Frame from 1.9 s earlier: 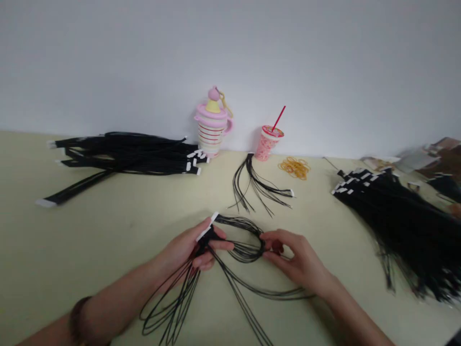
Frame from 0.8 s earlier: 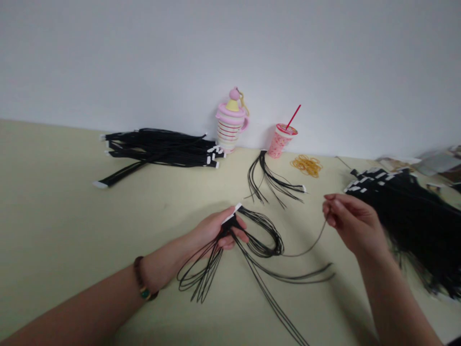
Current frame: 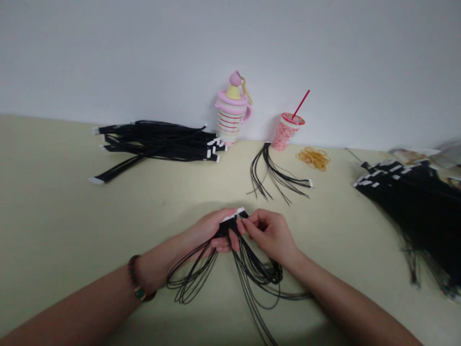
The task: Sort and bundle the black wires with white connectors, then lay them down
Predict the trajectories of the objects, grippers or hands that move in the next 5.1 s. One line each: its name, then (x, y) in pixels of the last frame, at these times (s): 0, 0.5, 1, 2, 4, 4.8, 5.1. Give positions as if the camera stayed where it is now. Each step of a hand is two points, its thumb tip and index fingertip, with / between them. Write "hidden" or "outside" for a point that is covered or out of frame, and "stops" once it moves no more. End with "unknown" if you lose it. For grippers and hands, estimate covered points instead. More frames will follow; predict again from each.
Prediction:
black wire bundle with white connectors: (232, 230) (232, 230) (234, 234) (234, 225) (238, 229) (241, 236) (239, 236)
left hand: (235, 211)/(242, 232) (237, 211)/(244, 234) (243, 211)/(244, 241) (238, 205)/(251, 219) (242, 210)/(254, 226) (245, 219)/(256, 226) (244, 215)/(257, 227)
right hand: (243, 222)/(245, 231) (245, 220)/(247, 232) (247, 224)/(246, 237) (260, 249)/(256, 259) unknown

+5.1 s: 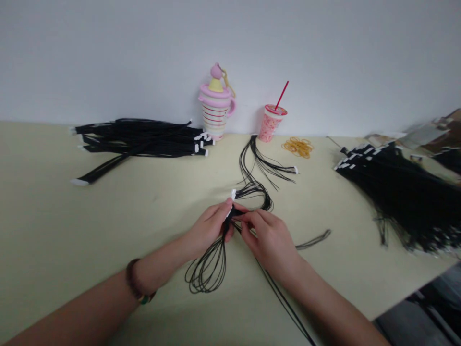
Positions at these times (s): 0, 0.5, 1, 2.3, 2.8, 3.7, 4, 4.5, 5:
black wire bundle with white connectors: (230, 220) (222, 212) (225, 220) (228, 224) (228, 225) (226, 220) (222, 212) (225, 214) (226, 215)
left hand: (234, 200)/(247, 211) (225, 194)/(235, 208) (231, 200)/(240, 219) (236, 205)/(243, 226) (238, 206)/(245, 228) (232, 198)/(243, 214) (227, 190)/(238, 206) (229, 194)/(243, 207) (230, 195)/(242, 210)
right hand: (244, 225)/(241, 225) (352, 182)/(352, 173) (283, 197)/(283, 199) (250, 222)/(252, 230) (246, 221)/(249, 232) (267, 208)/(263, 207) (274, 204)/(271, 201) (267, 208)/(265, 203) (240, 231)/(231, 231)

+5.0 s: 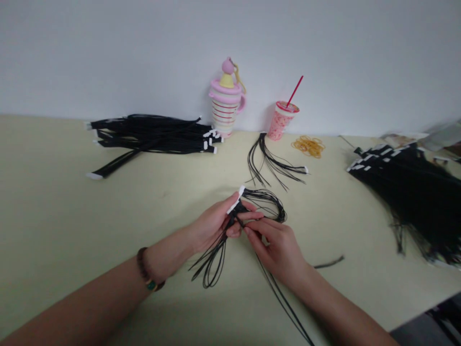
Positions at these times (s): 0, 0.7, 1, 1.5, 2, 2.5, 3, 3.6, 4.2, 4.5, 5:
black wire bundle with white connectors: (236, 214) (237, 216) (235, 219) (233, 216) (235, 222) (240, 228) (239, 229) (240, 231) (242, 232) (243, 235) (235, 211)
left hand: (240, 194)/(252, 210) (242, 198)/(252, 216) (242, 199)/(249, 220) (240, 199)/(246, 216) (245, 203)/(250, 224) (252, 208)/(254, 236) (251, 208)/(252, 236) (252, 210)/(252, 238) (254, 212)/(253, 242) (255, 214)/(252, 247) (239, 192)/(244, 210)
right hand: (249, 232)/(240, 231) (358, 185)/(353, 185) (304, 199)/(302, 199) (273, 230)/(278, 246) (266, 222)/(269, 235) (259, 226)/(259, 236) (259, 227)/(260, 239) (258, 227)/(261, 239) (256, 227)/(257, 240) (256, 226)/(257, 241) (300, 195)/(294, 196)

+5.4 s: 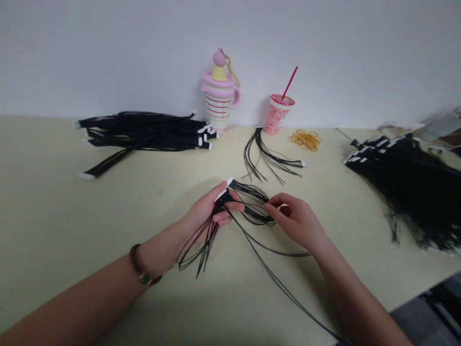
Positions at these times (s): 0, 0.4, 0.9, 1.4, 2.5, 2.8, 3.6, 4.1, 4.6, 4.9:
black wire bundle with white connectors: (225, 203) (235, 217) (232, 212) (231, 209) stops
left hand: (230, 184)/(236, 197) (242, 196)/(247, 220) (236, 192)/(243, 211) (233, 188)/(245, 204) stops
right hand: (266, 206)/(268, 209) (254, 215)/(257, 198) (269, 206)/(278, 193) (245, 227)/(241, 227) (250, 225)/(245, 227) (254, 220)/(244, 210) (281, 197)/(276, 195) (256, 218)/(254, 227) (249, 226)/(246, 231) (250, 224)/(248, 230)

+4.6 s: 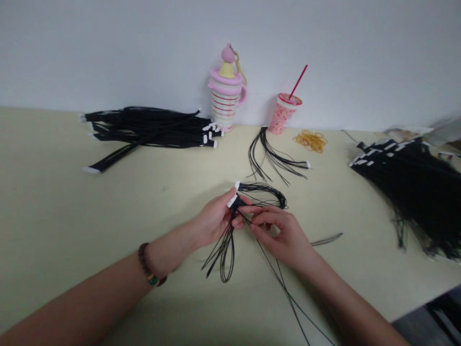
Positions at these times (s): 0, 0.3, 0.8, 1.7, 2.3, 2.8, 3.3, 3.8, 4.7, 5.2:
left hand: (238, 189)/(250, 202) (238, 188)/(249, 202) (237, 189)/(249, 202) (239, 189)/(251, 204) (240, 190)/(250, 204) (240, 190)/(250, 204) (239, 190)/(251, 204) (240, 191)/(249, 204) (241, 193)/(251, 211) (242, 194)/(252, 212)
right hand: (254, 226)/(251, 232) (255, 225)/(253, 230) (256, 221)/(255, 228) (261, 223)/(256, 220) (277, 219)/(273, 218) (277, 217)/(274, 216) (277, 216)/(274, 216) (320, 200)/(308, 198) (279, 208)/(276, 213) (282, 218)/(280, 225)

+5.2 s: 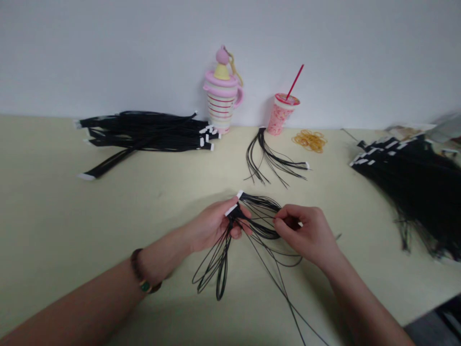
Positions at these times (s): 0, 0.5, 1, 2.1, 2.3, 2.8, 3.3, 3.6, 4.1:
black wire bundle with white connectors: (236, 216) (236, 218) (235, 219) (243, 230) stops
left hand: (239, 198)/(249, 216) (240, 199)/(250, 220) (240, 199)/(250, 220) (251, 211)/(258, 233) (251, 212)/(259, 235) (250, 212)/(260, 238) (250, 213)/(260, 236) stops
right hand: (280, 223)/(278, 230) (278, 224)/(276, 231) (277, 226)/(276, 233) (260, 225)/(260, 236) (260, 224)/(260, 239) (264, 226)/(263, 241) (261, 226)/(260, 240) stops

